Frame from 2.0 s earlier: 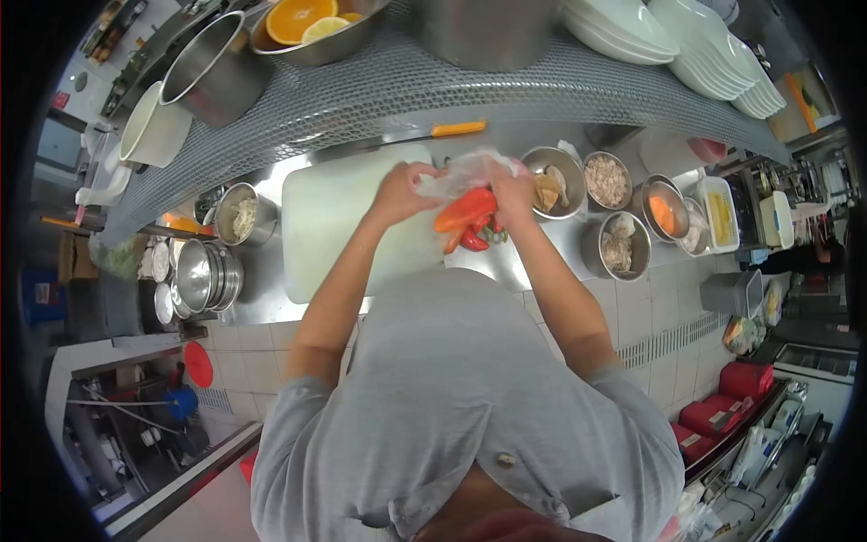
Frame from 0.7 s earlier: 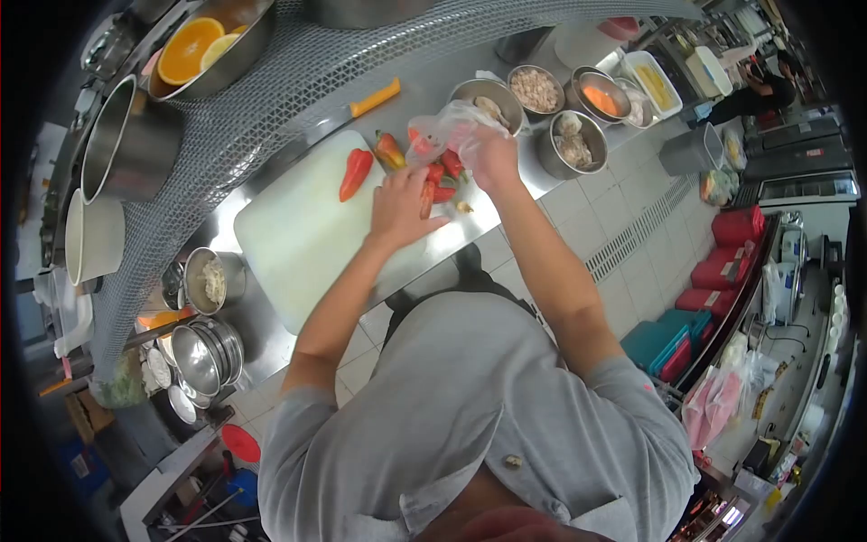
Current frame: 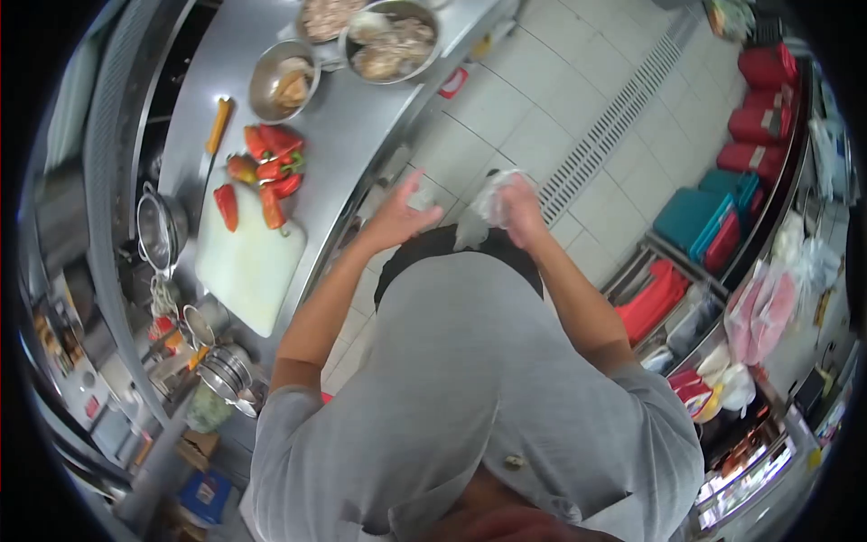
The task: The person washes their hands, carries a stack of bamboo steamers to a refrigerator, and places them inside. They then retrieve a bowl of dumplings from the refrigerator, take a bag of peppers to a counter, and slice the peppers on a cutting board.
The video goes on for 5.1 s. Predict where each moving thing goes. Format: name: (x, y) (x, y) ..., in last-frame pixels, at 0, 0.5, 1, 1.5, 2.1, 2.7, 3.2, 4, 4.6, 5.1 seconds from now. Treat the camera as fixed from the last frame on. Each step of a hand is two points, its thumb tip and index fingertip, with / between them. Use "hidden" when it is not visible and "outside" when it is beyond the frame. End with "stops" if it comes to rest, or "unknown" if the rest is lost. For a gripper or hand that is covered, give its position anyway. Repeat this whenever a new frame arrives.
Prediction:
clear plastic bag: (490, 203) (510, 281) (494, 295) (487, 281) (341, 389) (252, 434) (224, 432) (170, 373) (153, 337) (170, 358)
small yellow pepper scrap: (265, 223) (265, 223) (434, 211) (411, 259) (329, 482) (272, 487) (245, 460) hidden hidden hidden
left hand: (435, 208)/(426, 183) (484, 250)/(486, 242) (432, 210)/(426, 212) (433, 255)/(431, 256) (351, 436)/(352, 434) (290, 465)/(290, 463) (252, 447)/(252, 447) (176, 374)/(176, 372) (193, 376)/(196, 375) (187, 382)/(190, 380)
right hand: (494, 193)/(491, 184) (511, 275)/(510, 275) (491, 279)/(495, 278) (473, 278)/(471, 283) (329, 405)/(324, 398) (244, 441)/(242, 440) (217, 437)/(216, 435) (163, 378)/(162, 375) (147, 339)/(147, 337) (161, 357)/(161, 356)

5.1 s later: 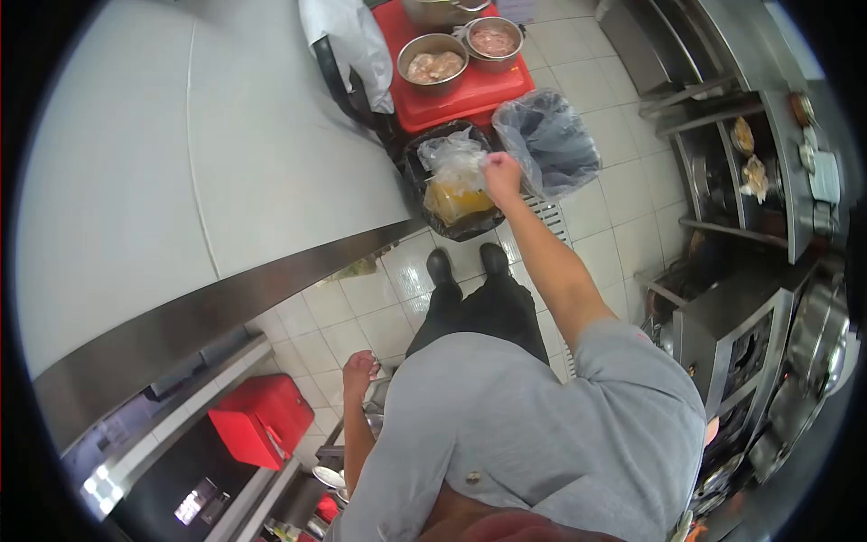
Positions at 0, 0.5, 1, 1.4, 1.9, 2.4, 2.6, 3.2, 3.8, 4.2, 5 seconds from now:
clear plastic bag: (461, 168) (439, 173) hidden hidden hidden hidden hidden hidden hidden hidden hidden
left hand: (369, 357)/(370, 353) (346, 381)/(345, 373) (261, 442)/(262, 429) (229, 449)/(232, 440) (219, 474)/(221, 468) (240, 502)/(237, 496) (281, 530)/(277, 527) outside outside outside outside
right hand: (482, 167)/(487, 159) (501, 252)/(506, 249) (353, 322)/(362, 318) (242, 380)/(251, 379) (218, 420)/(225, 419) (255, 518)/(265, 518) (281, 525)/(286, 524) (338, 539)/(343, 540) outside outside outside

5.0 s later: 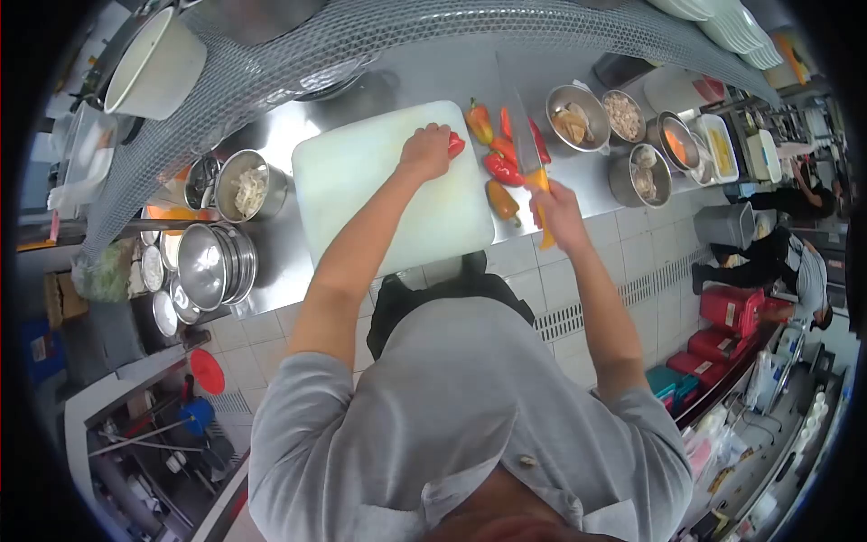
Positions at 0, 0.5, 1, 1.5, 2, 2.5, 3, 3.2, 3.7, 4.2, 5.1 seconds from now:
yellow-handled knife: (530, 156) (444, 226) (428, 227) (414, 216) (429, 201) (402, 202) (389, 204) (413, 225) (439, 229) (458, 235) (452, 205)
large red pepper: (447, 146) (383, 205) (385, 203) (389, 202) (378, 194) (378, 192) (378, 192) (378, 191) (377, 166) (373, 152) (373, 152)
orange-green pepper: (501, 201) (501, 201) (501, 201) (501, 201) (501, 201) (501, 201) (501, 201) (501, 201) (501, 201) (501, 201) (370, 214)
left hand: (446, 160)/(443, 135) (384, 220)/(377, 196) (389, 215)/(379, 198) (390, 214)/(381, 198) (374, 215)/(364, 193) (376, 197)/(358, 186) (372, 198)/(356, 190) (380, 196)/(364, 181) (410, 141)/(398, 122) (522, 171)/(531, 162) (382, 230)/(367, 203)
right hand: (533, 184)/(529, 190) (470, 265)/(467, 233) (470, 268)/(449, 232) (458, 256)/(430, 220) (462, 243)/(450, 208) (441, 247)/(424, 207) (439, 252)/(417, 216) (457, 260)/(433, 230) (474, 265)/(460, 231) (492, 271)/(479, 241) (491, 255)/(479, 218)

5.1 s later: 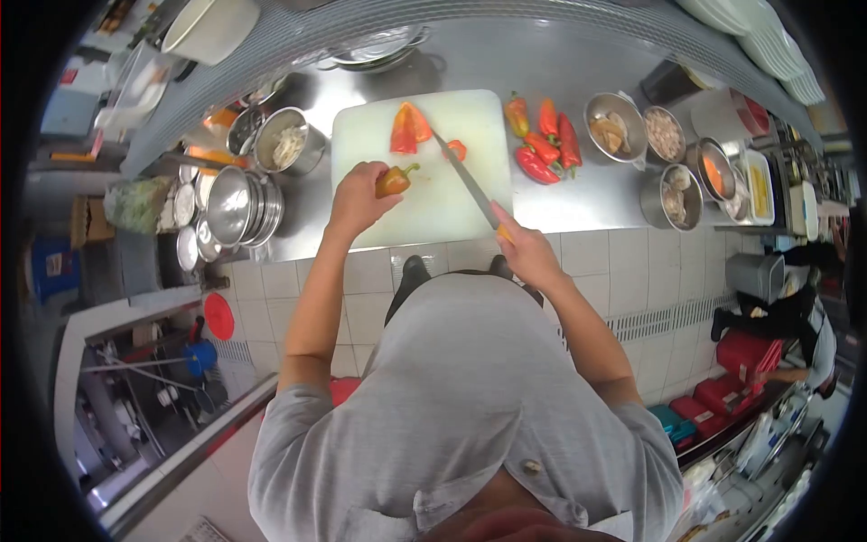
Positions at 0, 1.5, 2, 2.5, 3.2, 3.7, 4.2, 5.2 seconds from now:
yellow-handled knife: (471, 186) (410, 186) (390, 190) (380, 191) (436, 210) (473, 228) (471, 234) (433, 221)
orange-green pepper: (392, 182) (369, 188) (380, 185) (381, 186) (377, 151) (376, 140) stops
small red pepper: (542, 148) (542, 148) (542, 148) (542, 148) (542, 148) (542, 148) (555, 150) (379, 200)
left hand: (400, 198)/(390, 170) (372, 207)/(359, 190) (374, 194)/(357, 183) (372, 190)/(358, 186) (386, 143)/(373, 132) (543, 153)/(544, 144) (551, 156)/(547, 139) (380, 211)/(371, 200)
right hand: (501, 241)/(495, 202) (444, 225)/(429, 192) (436, 237)/(418, 200) (428, 237)/(409, 201) (472, 253)/(459, 218) (503, 269)/(491, 236) (496, 260)/(477, 228) (477, 256)/(459, 222)

